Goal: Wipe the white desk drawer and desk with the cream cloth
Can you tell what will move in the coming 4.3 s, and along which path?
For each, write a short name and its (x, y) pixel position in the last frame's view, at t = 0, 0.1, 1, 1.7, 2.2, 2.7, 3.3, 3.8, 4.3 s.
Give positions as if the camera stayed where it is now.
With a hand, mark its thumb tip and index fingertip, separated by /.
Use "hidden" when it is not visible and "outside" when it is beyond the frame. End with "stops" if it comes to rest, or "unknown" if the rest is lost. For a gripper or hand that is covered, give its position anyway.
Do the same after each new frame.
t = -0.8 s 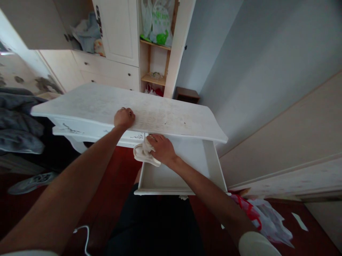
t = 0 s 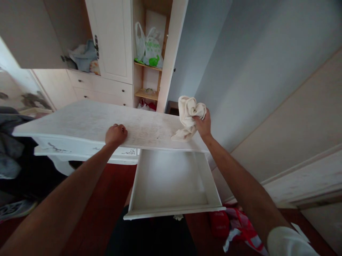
cream cloth: (190, 115) (181, 125) (183, 131) (183, 131) (183, 131) (183, 131) (183, 131) (183, 131) (179, 130)
white desk drawer: (174, 183) (174, 183) (174, 183) (176, 182) (175, 179) (174, 168) (173, 157) stops
right hand: (193, 118)/(197, 106) (189, 125)/(190, 115) (198, 180)/(199, 181) (183, 217)/(178, 221) (184, 204)/(178, 210) (179, 177)/(176, 181) (176, 157)/(174, 163) (173, 153)/(174, 161) (178, 133)/(186, 122)

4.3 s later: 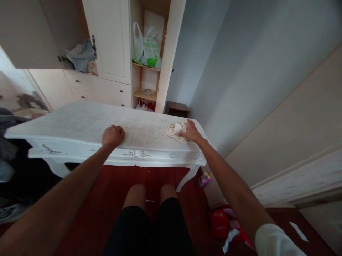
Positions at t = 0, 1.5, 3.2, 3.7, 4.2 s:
cream cloth: (177, 131) (171, 159) (197, 162) (179, 169) (140, 167)
right hand: (176, 134)/(185, 122) (167, 157)/(176, 154) (198, 165)/(201, 158) (180, 166)/(183, 162) (138, 161)/(141, 158)

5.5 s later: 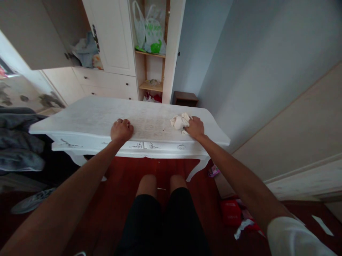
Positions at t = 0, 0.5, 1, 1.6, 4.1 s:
white desk drawer: (180, 146) (180, 146) (180, 146) (181, 147) (185, 174)
left hand: (130, 125)/(129, 124) (129, 126)/(129, 125) (150, 152)/(150, 149) (178, 147)/(184, 148) (210, 220)/(208, 215)
right hand: (185, 123)/(188, 119) (201, 119)/(200, 117) (213, 123)/(212, 125) stops

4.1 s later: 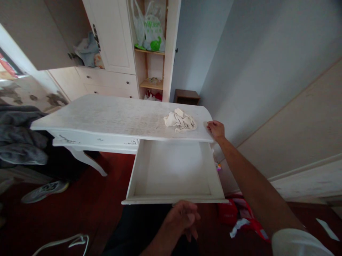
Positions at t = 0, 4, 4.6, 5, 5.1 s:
cream cloth: (180, 121) (202, 165) (175, 177) (155, 185) (151, 185)
left hand: (192, 216)/(194, 211) (205, 173)/(207, 161) unknown

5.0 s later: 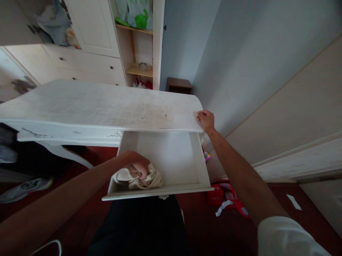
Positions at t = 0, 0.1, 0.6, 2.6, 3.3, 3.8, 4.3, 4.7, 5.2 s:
cream cloth: (141, 178) (138, 178) (139, 148) (126, 180) (195, 178) (184, 146) (188, 156) (195, 171) (189, 172)
left hand: (142, 181)/(142, 178) (133, 180)/(137, 179) (142, 141)/(143, 140) (119, 186)/(127, 165) (206, 184)/(210, 177) (183, 142)/(184, 133) (190, 144)/(190, 133) (188, 173)/(199, 164) (179, 179)/(186, 179)

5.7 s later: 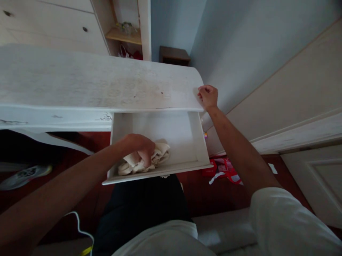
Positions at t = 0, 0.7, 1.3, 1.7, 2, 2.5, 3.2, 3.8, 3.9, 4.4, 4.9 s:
cream cloth: (148, 158) (143, 156) (145, 147) (146, 152) (147, 150) (152, 64) (151, 89) (148, 85) stops
left hand: (145, 166)/(143, 163) (143, 164)/(158, 146) (138, 128)/(143, 123) (155, 163)/(159, 136) (154, 155)/(160, 144) (152, 64)/(148, 39) (165, 90)/(160, 74) (164, 157)/(169, 133) (163, 170)/(166, 155) (166, 184)/(166, 181) (160, 173)/(170, 173)

